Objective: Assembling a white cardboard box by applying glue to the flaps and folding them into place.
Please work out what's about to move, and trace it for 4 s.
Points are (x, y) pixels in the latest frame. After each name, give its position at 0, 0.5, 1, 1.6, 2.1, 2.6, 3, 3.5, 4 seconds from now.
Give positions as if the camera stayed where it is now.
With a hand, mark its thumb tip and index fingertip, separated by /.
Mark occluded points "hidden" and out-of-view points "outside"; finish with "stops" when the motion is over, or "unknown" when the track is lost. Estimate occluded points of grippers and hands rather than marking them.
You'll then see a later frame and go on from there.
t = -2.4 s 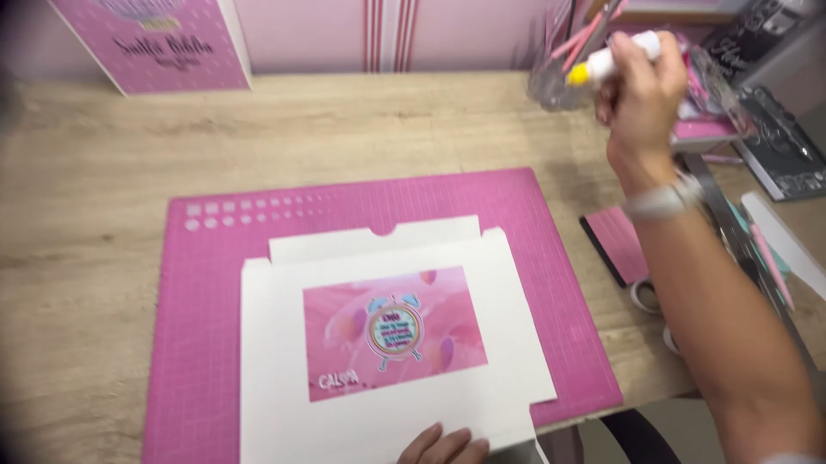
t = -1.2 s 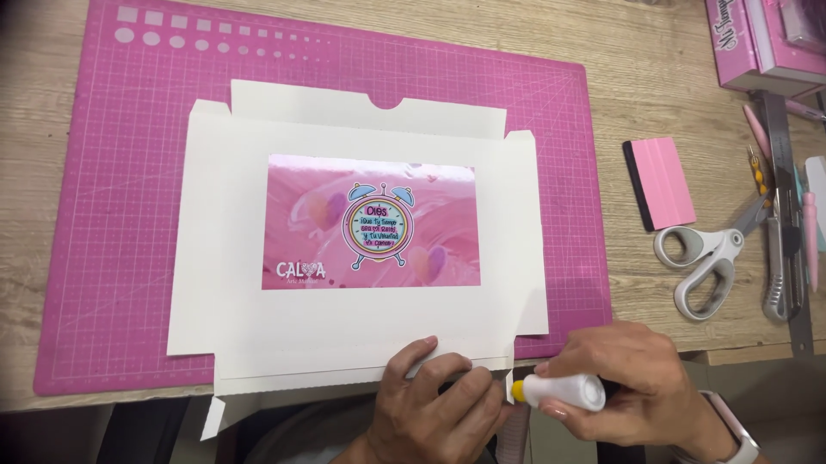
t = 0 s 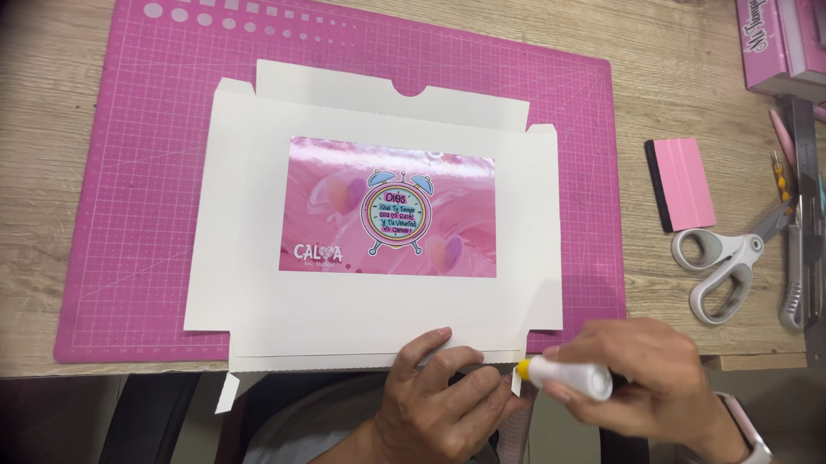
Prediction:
small white glue bottle with yellow tip: (565, 378) (570, 378) (567, 401) (403, 325) (270, 381) (265, 404) (265, 401) (265, 413) (263, 404)
white cardboard box with pink alarm clock sticker: (385, 245) (386, 247) (389, 247) (365, 263) (325, 267) stops
left hand: (524, 392)/(503, 390) (526, 390)/(502, 389) (526, 399)/(496, 395) (246, 418)/(176, 402) (147, 436)/(165, 430) (154, 426)/(162, 460) (146, 429)/(163, 461) (149, 425)/(163, 459) (153, 422)/(165, 461)
right hand: (547, 399)/(554, 366) (549, 395)/(556, 363) (556, 413)/(557, 374) (397, 347)/(392, 310) (243, 400)/(258, 371) (230, 424)/(247, 398) (237, 421)/(247, 394) (239, 426)/(252, 396) (229, 427)/(246, 393)

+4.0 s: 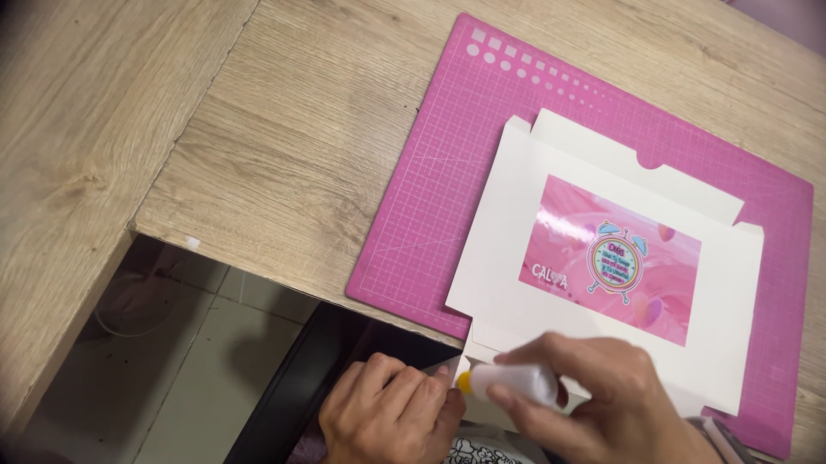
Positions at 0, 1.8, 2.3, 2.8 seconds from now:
small white glue bottle with yellow tip: (511, 383) outside outside outside
white cardboard box with pink alarm clock sticker: (600, 291) hidden hidden (546, 316)
right hand: (495, 391)/(504, 368) outside outside outside

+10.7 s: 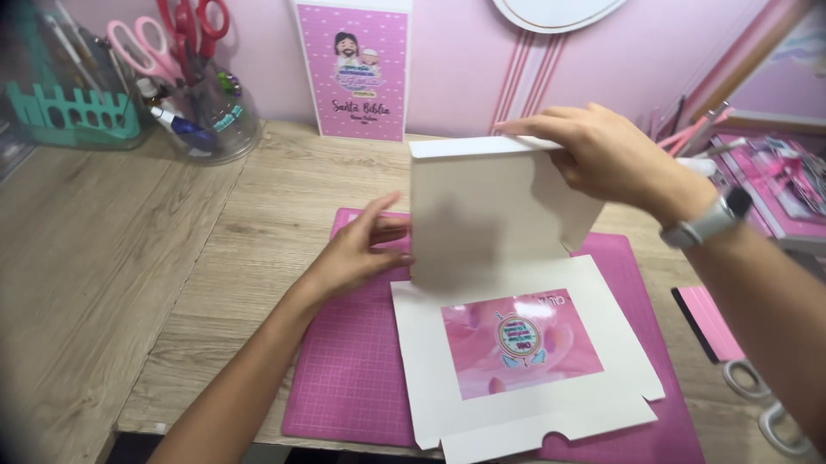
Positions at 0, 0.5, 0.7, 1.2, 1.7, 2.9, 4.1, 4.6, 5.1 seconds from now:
white cardboard box with pink alarm clock sticker: (503, 284) (505, 249) (497, 252) (486, 253) (490, 254) (496, 252) (497, 252) (504, 250) (520, 246)
left hand: (409, 263)/(404, 196) (419, 263)/(425, 225) (415, 259)/(421, 215) (413, 259)/(420, 213) (418, 262)/(425, 224) stops
right hand: (554, 151)/(500, 128) (440, 268)/(428, 268) (435, 261)/(421, 263) (430, 263)/(418, 268) (437, 264)/(425, 270) (438, 262)/(416, 268) (440, 261)/(416, 267) (438, 263)/(416, 267) (444, 257)/(417, 260)

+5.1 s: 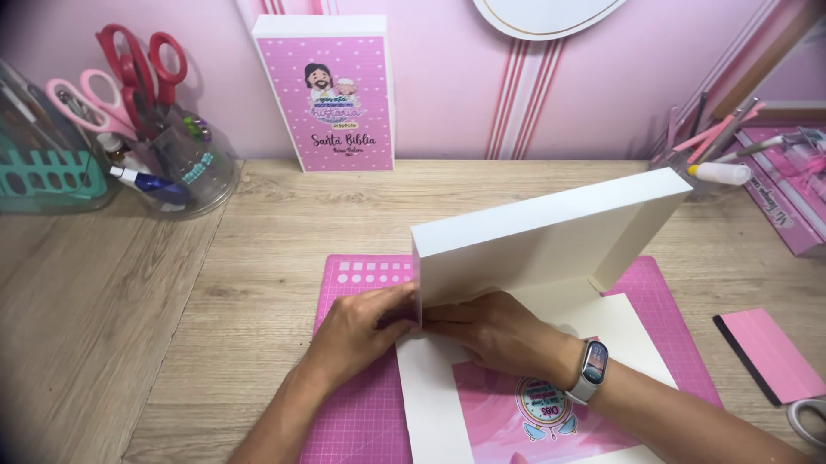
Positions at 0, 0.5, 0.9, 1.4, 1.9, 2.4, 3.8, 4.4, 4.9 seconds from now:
white cardboard box with pink alarm clock sticker: (536, 299) (535, 301) (534, 299) (535, 300) (535, 299) (534, 301) (517, 327) (521, 314) (524, 311)
left hand: (412, 326)/(424, 283) (394, 326)/(409, 269) (404, 313)/(406, 269) (412, 334)/(422, 290) (409, 330)/(420, 291) (413, 330)/(422, 289) (413, 328)/(410, 279) (581, 350)/(604, 338) (581, 345)/(613, 335)
right hand: (447, 323)/(417, 328) (456, 322)/(420, 330) (460, 323)/(420, 332) (455, 322)/(416, 332) (447, 326)/(421, 322) (447, 328)/(425, 322) (626, 301)/(612, 270) (621, 318)/(614, 285) (624, 322)/(617, 291)

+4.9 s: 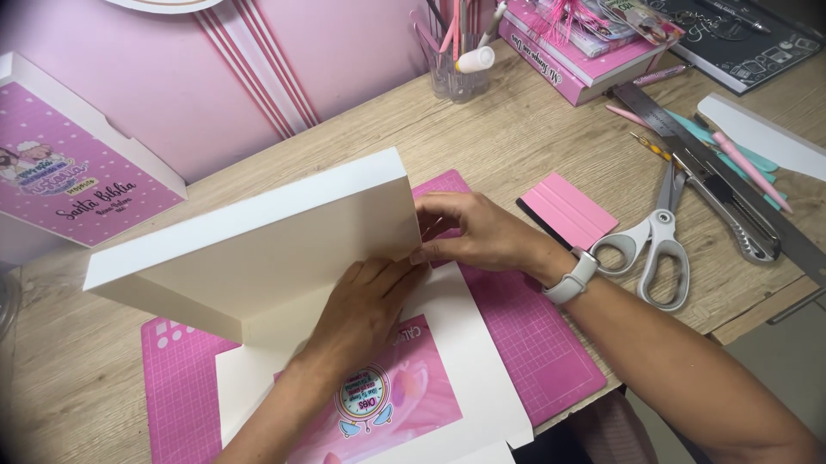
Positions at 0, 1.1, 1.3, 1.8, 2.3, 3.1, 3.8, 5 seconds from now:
white cardboard box with pink alarm clock sticker: (323, 296) (326, 303) (336, 300) (348, 299) (325, 299) (345, 274) (342, 283) (330, 283)
left hand: (401, 294)/(428, 269) (397, 311)/(426, 264) (395, 312)/(426, 267) (410, 292)/(412, 267) (209, 316)/(192, 285) (431, 302)/(415, 281) (427, 298)/(425, 282) (460, 288)/(454, 251)
right hand: (410, 262)/(395, 235) (438, 174)/(422, 214) (440, 187)/(431, 217) (557, 199)/(549, 204) (262, 335)/(248, 348) (295, 324)/(303, 329) (270, 348)/(268, 344) (271, 338)/(268, 345)

